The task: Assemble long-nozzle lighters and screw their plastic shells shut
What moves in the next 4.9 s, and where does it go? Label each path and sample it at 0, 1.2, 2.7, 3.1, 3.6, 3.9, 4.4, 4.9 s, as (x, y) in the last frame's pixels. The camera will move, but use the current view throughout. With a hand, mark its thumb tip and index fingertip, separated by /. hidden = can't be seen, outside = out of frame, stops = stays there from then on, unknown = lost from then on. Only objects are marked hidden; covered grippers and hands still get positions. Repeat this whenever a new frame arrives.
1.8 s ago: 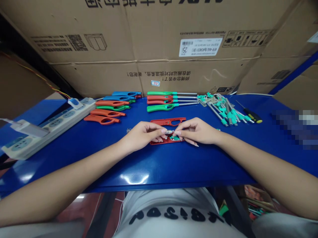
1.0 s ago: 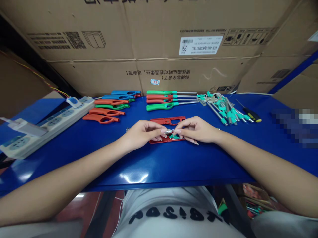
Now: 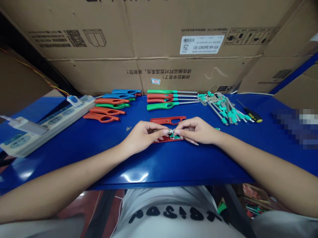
left hand: (170, 132)/(171, 130) (173, 138)/(174, 137) (172, 138)/(175, 136) (173, 137)/(174, 134) (173, 138)/(174, 136) (173, 137)/(174, 134) (173, 136)/(171, 134) (173, 136)/(171, 136)
right hand: (175, 133)/(174, 137) (174, 132)/(178, 135) (173, 132)/(178, 134) (173, 128)/(177, 132) (172, 132)/(176, 134) (171, 127)/(178, 133) (172, 126)/(177, 132) (170, 131)/(176, 133)

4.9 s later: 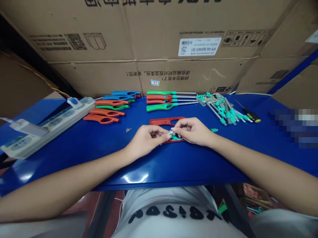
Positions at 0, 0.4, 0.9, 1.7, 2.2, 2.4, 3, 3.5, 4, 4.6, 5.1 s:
small metal igniter part with wire: (170, 133) (170, 132) (167, 133) (165, 139) (166, 139) (165, 138) hidden hidden hidden hidden hidden
left hand: (172, 137)/(170, 136) (173, 136)/(171, 134) (168, 137)/(167, 132) (164, 141)/(163, 140) (164, 142)/(165, 138) (162, 139)/(163, 139) (164, 138)/(166, 135) (167, 145)/(176, 142) stops
right hand: (169, 131)/(175, 134) (170, 129)/(178, 134) (174, 120)/(175, 127) (191, 140)/(195, 138) (190, 140)/(196, 139) (190, 141)/(196, 139) (184, 141)/(188, 137) (183, 140)/(187, 138) (183, 139)/(184, 140) stops

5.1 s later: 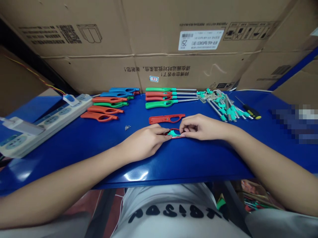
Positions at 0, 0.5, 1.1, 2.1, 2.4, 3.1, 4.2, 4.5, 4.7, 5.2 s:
red lighter body with green trigger and metal nozzle: (173, 134) (174, 133) (171, 134) (170, 136) (170, 132) (172, 124) (170, 135) (169, 130) (170, 134) (170, 133)
red plastic shell cover: (166, 118) (167, 119) (170, 120) (170, 133) (170, 129) (172, 121) (170, 133) (169, 128) (170, 132) (170, 131)
left hand: (167, 140)/(174, 140) (168, 140)/(174, 138) (159, 127)/(165, 121) (158, 140)/(161, 136) (163, 136)/(162, 131) (163, 128)/(161, 124) (169, 138)/(169, 132) (164, 135)/(164, 131) stops
right hand: (182, 136)/(183, 136) (184, 121)/(180, 120) (180, 118)/(180, 114) (179, 138)/(175, 130) (180, 134)/(179, 132) (184, 127)/(185, 125) (176, 135)/(171, 132) (180, 130)/(177, 128) (182, 131)/(178, 132) (179, 131)/(183, 132)

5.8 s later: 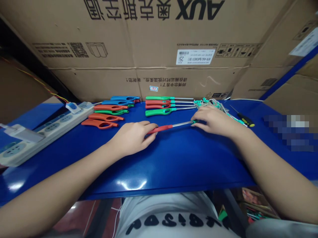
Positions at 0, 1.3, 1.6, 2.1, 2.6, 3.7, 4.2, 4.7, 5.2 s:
red lighter body with green trigger and metal nozzle: (160, 130) (165, 140) (170, 139) (172, 139) (171, 143) stops
red plastic shell cover: (160, 128) (164, 139) (169, 138) (171, 137) (171, 142) stops
green nozzle collar: (194, 122) (179, 136) (188, 133) (190, 133) (200, 139) stops
black and yellow screwdriver: (244, 119) (244, 119) (244, 119) (253, 122) (232, 77) (154, 116) (187, 109) stops
tiny metal screw: hidden hidden hidden hidden hidden (133, 124) (162, 131) (162, 134) (165, 135)
left hand: (155, 134)/(157, 129) (161, 143)/(164, 136) (163, 144)/(166, 132) (157, 143)/(162, 137) (163, 147)/(165, 141) (168, 151)/(172, 141) (168, 152)/(174, 137) (168, 137)/(168, 136) (168, 137)/(168, 138)
right hand: (192, 125)/(192, 124) (178, 138)/(183, 140) (186, 137)/(188, 134) (243, 118)/(246, 123) (238, 80)/(235, 76) (162, 109)/(160, 113) (194, 88)/(191, 104) (194, 88)/(191, 105) (191, 88)/(190, 105)

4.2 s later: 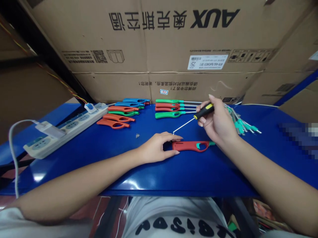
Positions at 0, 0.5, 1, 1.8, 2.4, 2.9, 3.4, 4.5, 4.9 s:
black and yellow screwdriver: (202, 112) (203, 114) (203, 114) (199, 117) (189, 124) (193, 119) stops
tiny metal screw: (173, 133) (174, 136) (177, 137) (181, 145) (183, 152) (179, 142) stops
left hand: (179, 154)/(184, 140) (180, 139)/(180, 138) (179, 139)/(179, 141) (183, 150)/(182, 150) (185, 158)/(186, 158) (182, 153)/(182, 137) (181, 151)/(182, 144) (179, 145)/(180, 145) (179, 152)/(181, 142)
right hand: (208, 92)/(204, 108) (208, 92)/(204, 108) (205, 92)/(203, 108) (187, 126)/(193, 101) (186, 133)/(180, 106) (186, 128)/(189, 103) (185, 127)/(189, 103) (187, 127)/(191, 102) (187, 127)/(189, 104)

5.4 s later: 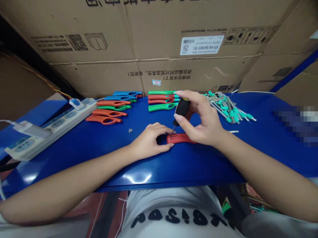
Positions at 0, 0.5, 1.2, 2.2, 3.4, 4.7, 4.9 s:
left hand: (173, 145)/(175, 135) (172, 145)/(173, 138) (173, 145)/(170, 140) stops
right hand: (176, 121)/(176, 94) (178, 119)/(174, 94) (176, 123)/(170, 94) (180, 112)/(173, 89) (181, 115)/(171, 93) (186, 107)/(173, 98) (180, 112)/(169, 100)

